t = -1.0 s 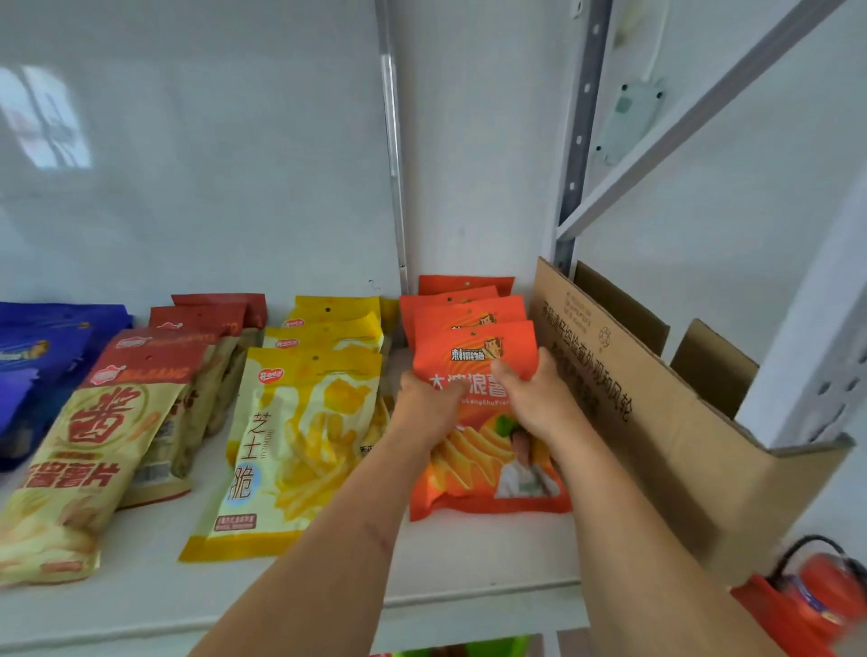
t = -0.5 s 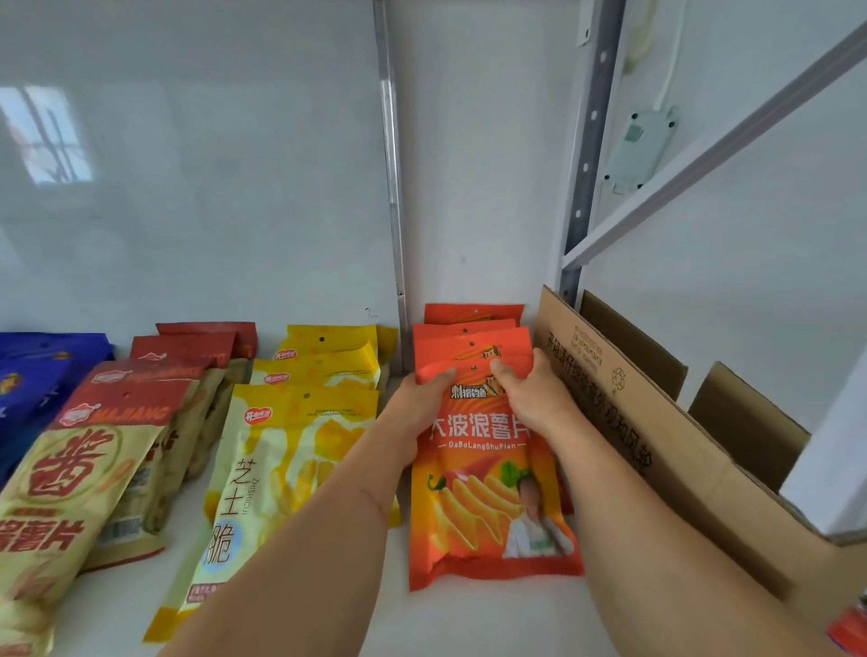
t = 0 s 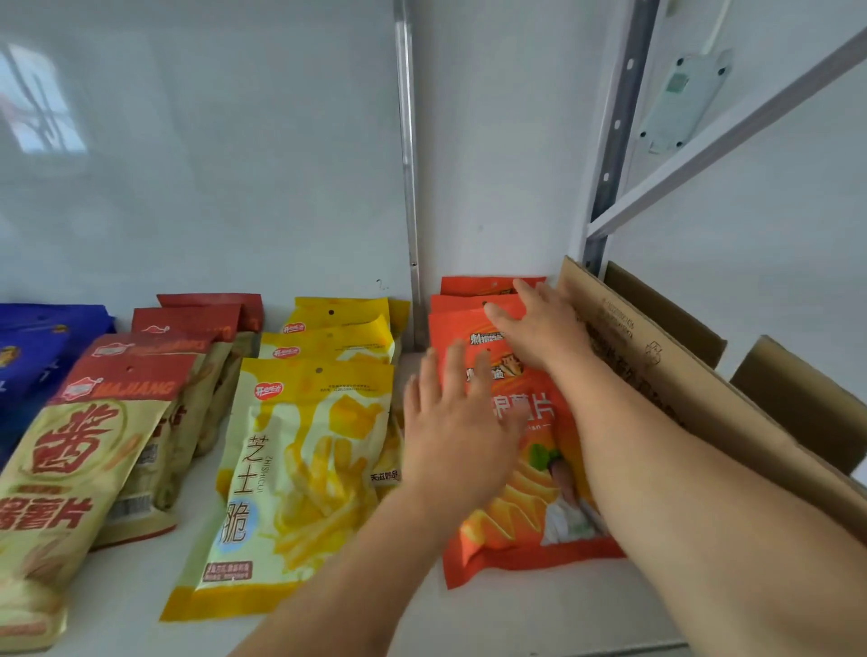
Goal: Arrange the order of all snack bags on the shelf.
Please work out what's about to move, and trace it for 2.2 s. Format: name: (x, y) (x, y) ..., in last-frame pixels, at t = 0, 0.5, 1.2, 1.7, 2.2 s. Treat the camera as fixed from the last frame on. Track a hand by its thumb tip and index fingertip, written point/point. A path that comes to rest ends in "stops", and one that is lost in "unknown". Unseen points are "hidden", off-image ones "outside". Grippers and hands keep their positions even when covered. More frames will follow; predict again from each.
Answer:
orange potato chip bag: (477, 331) (472, 343) (475, 350) (473, 340) (484, 340)
left hand: (522, 394)/(481, 338) (542, 456)/(516, 409) (536, 452)/(504, 398) (537, 443)/(497, 385) (493, 365)/(447, 356)
right hand: (489, 301)/(520, 277) (477, 331)/(497, 318) (478, 334)/(492, 333) (479, 323)/(501, 317) (498, 303)/(497, 335)

